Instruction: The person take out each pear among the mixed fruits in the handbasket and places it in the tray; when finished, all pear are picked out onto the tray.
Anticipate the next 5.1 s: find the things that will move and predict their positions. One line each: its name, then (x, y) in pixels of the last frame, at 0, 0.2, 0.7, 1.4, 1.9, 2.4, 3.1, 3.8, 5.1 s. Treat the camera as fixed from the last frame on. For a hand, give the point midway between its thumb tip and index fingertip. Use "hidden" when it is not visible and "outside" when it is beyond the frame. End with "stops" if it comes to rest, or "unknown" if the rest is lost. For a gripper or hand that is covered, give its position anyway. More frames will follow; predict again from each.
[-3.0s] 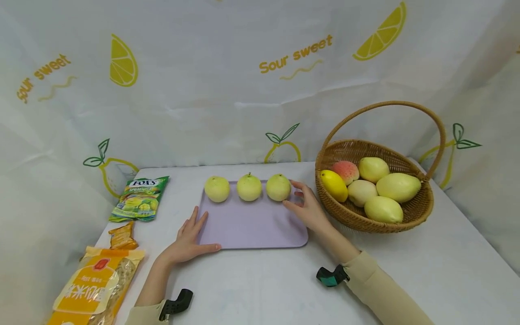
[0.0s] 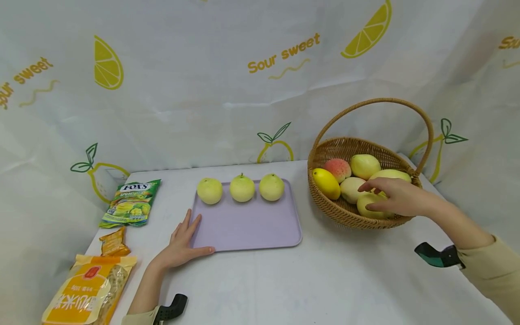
pale yellow-green pear: (374, 206) (373, 205) (373, 205) (368, 206) (367, 205) (364, 204) (351, 186) (327, 179) (248, 214)
right hand: (370, 201) (372, 204) (373, 209) (369, 210) (367, 212) (366, 207) (354, 180) (332, 173) (254, 209)

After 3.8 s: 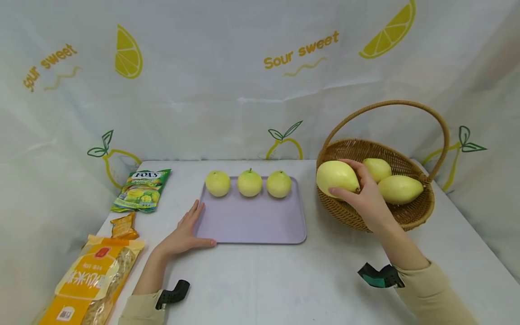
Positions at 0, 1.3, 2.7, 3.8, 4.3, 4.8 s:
pale yellow-green pear: (337, 179) (256, 210) (216, 214) (211, 217) stops
right hand: (342, 173) (261, 205) (222, 210) (217, 214) (235, 216) (261, 222)

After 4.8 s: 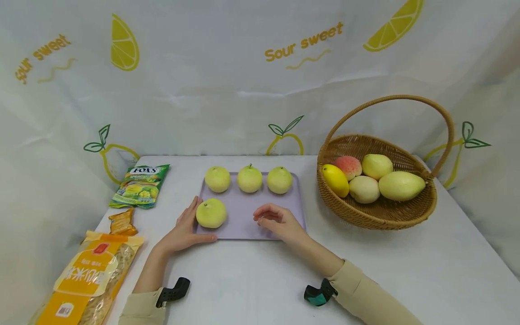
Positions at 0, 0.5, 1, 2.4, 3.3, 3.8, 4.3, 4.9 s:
elongated pale yellow-green pear: (401, 186) (401, 186) (401, 186) (398, 185) (388, 184) (376, 179) (366, 173) (343, 179)
right hand: (262, 219) (291, 217) (328, 205) (402, 186) (390, 183) (384, 175) (374, 169) (347, 180)

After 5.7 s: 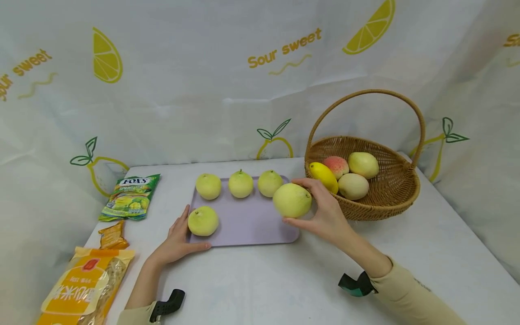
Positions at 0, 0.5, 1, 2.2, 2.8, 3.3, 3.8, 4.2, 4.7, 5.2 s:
elongated pale yellow-green pear: (292, 200) (278, 211) (266, 217) (240, 218) stops
right hand: (295, 203) (280, 213) (266, 217) (241, 218) (246, 217) (248, 218) (264, 213) (279, 210) (302, 196) (324, 182)

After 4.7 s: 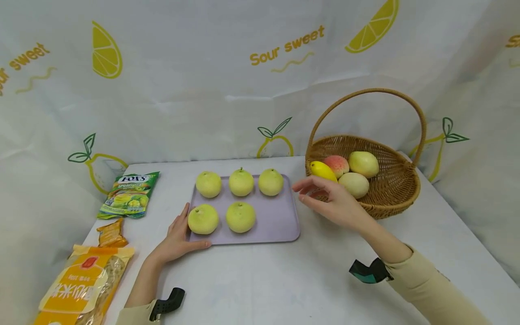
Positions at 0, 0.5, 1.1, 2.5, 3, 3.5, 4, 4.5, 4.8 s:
pale yellow-green pear: (364, 164) (364, 164) (364, 164) (363, 164) (363, 163) (366, 161) (365, 167) (361, 176) (355, 180)
right hand: (304, 195) (326, 181) (347, 154) (365, 161) (365, 160) (367, 159) (368, 165) (366, 173) (361, 176)

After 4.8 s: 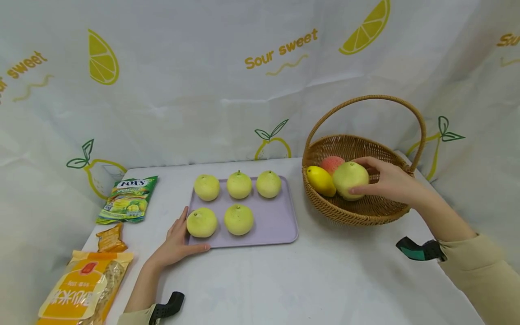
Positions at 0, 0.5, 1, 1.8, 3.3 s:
pale yellow-green pear: (351, 181) (342, 182) (325, 182) (288, 208) (274, 219)
right hand: (358, 177) (349, 178) (333, 179) (295, 206) (281, 220)

